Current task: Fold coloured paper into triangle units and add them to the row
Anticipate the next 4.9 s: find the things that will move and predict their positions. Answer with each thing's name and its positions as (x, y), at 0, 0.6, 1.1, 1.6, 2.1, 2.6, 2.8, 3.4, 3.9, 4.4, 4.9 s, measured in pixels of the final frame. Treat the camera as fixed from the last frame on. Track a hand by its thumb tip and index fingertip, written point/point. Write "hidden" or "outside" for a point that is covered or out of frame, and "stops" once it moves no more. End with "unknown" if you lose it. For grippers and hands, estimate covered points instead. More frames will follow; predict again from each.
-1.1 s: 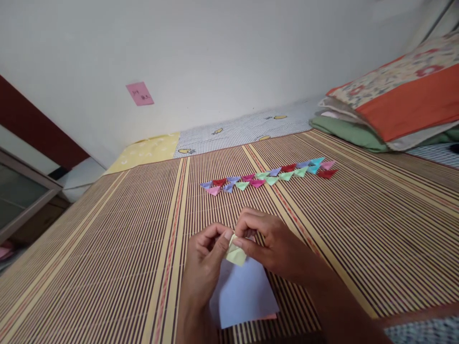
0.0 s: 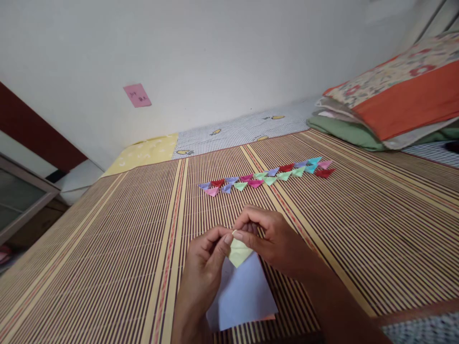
pale yellow folded paper: (239, 250) (233, 240) (232, 236) (238, 239) (239, 229) (239, 229) (239, 230) (241, 240) (237, 237) (238, 238) (241, 229)
left hand: (235, 235)/(242, 242) (228, 227)/(230, 236) (228, 227)/(230, 231) (237, 227)/(224, 211) (236, 226)/(235, 232) (234, 227)/(234, 231) (233, 224)/(234, 233) (243, 232)/(240, 240) (236, 226)/(234, 232) (229, 225)/(231, 234) (233, 226)/(232, 236)
right hand: (235, 233)/(239, 239) (238, 234)/(245, 244) (231, 233)/(239, 245) (233, 223)/(236, 232) (242, 213)/(244, 224) (241, 213)/(243, 224) (240, 215)/(243, 225) (236, 226)/(240, 233) (239, 232)/(244, 242) (236, 231)/(245, 242) (238, 226)/(243, 234)

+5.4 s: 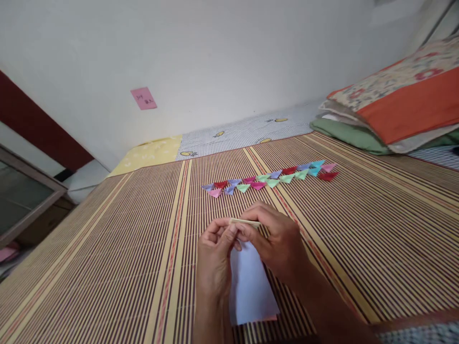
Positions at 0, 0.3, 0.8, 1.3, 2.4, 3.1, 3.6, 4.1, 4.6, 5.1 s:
pale yellow folded paper: (244, 224) (228, 228) (226, 233) (227, 229) (236, 239) (245, 243) (241, 240) (228, 230) (232, 236) (235, 238)
left hand: (241, 224)/(237, 229) (228, 220)/(232, 225) (225, 222)/(233, 222) (229, 222)/(236, 228) (247, 230)/(236, 212) (238, 232)/(247, 240) (234, 227)/(235, 237) (229, 225)/(226, 233) (234, 232)/(232, 236) (234, 234)/(240, 236)
right hand: (242, 220)/(241, 228) (232, 233)/(227, 236) (235, 232)/(230, 237) (233, 234)/(232, 240) (239, 225)/(238, 233) (242, 227)/(243, 234) (244, 225)/(241, 224) (232, 235)/(230, 244) (237, 231)/(236, 238) (241, 233)/(241, 238)

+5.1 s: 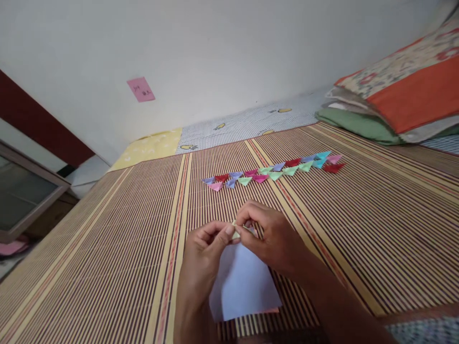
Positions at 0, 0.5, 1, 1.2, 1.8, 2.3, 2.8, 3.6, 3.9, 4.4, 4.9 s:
pale yellow folded paper: (235, 231) (237, 227) (233, 225) (232, 224) (238, 215) (235, 216) (239, 219) (236, 223) (228, 219) (238, 221) (242, 225)
left hand: (235, 227)/(240, 229) (235, 224)/(238, 226) (231, 220)/(234, 223) (228, 219)/(232, 223) (245, 218)/(241, 218) (234, 215)/(238, 219) (233, 215)/(235, 219) (231, 215)/(233, 223) (226, 213)/(223, 223) (237, 218)/(236, 219) (240, 219)/(240, 228)
right hand: (241, 226)/(242, 232) (239, 230)/(237, 221) (240, 226)/(244, 235) (241, 225)/(245, 236) (248, 208)/(247, 216) (247, 211)/(244, 216) (245, 210)/(246, 219) (242, 215)/(243, 220) (236, 224)/(242, 236) (244, 219)/(252, 232) (241, 227)/(255, 239)

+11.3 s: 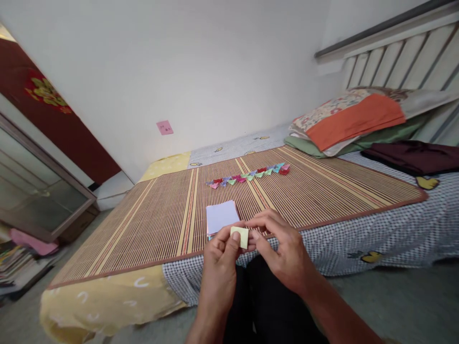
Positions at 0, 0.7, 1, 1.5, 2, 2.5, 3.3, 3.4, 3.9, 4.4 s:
pale yellow folded paper: (240, 237) (248, 240) (249, 241) (248, 245) (243, 238) (241, 243) (237, 247) (237, 247) (230, 250) (232, 249)
left hand: (243, 230)/(248, 223) (269, 250)/(255, 228) (263, 241)/(261, 244) (259, 243)/(257, 254) (246, 234)/(250, 240) (239, 235)/(245, 246) (235, 234)/(235, 247) (237, 235)/(236, 248) (234, 236)/(231, 246) (233, 235)/(231, 247)
right hand: (256, 230)/(246, 231) (248, 227)/(249, 239) (246, 229)/(250, 238) (242, 231)/(249, 240) (247, 235)/(252, 244) (243, 239)/(252, 251) (246, 249)/(238, 247) (245, 249)/(238, 248) (235, 251)/(229, 255) (237, 243)/(236, 252)

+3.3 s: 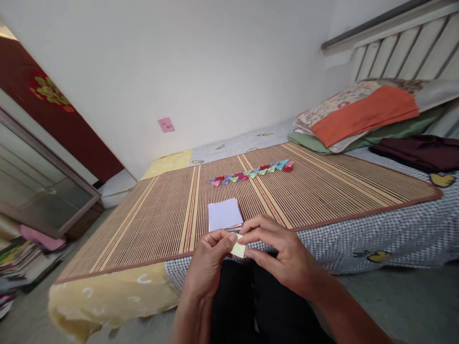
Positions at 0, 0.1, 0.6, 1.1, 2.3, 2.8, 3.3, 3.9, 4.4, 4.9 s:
pale yellow folded paper: (239, 247) (239, 247) (231, 249) (234, 248) (232, 236) stops
left hand: (237, 233)/(237, 247) (239, 234)/(238, 247) (236, 235)/(233, 246) (235, 234)/(232, 246) (233, 236)/(238, 235) (232, 234)/(237, 235) (231, 233)/(228, 237) (232, 237)/(229, 244) (232, 235)/(230, 243) (235, 235)/(231, 238)
right hand: (248, 248)/(240, 247) (247, 248)/(240, 248) (236, 251)/(231, 254) (239, 242)/(238, 252) (234, 232)/(235, 242) (236, 233)/(237, 241) (236, 232)/(238, 240) (233, 233)/(241, 239) stops

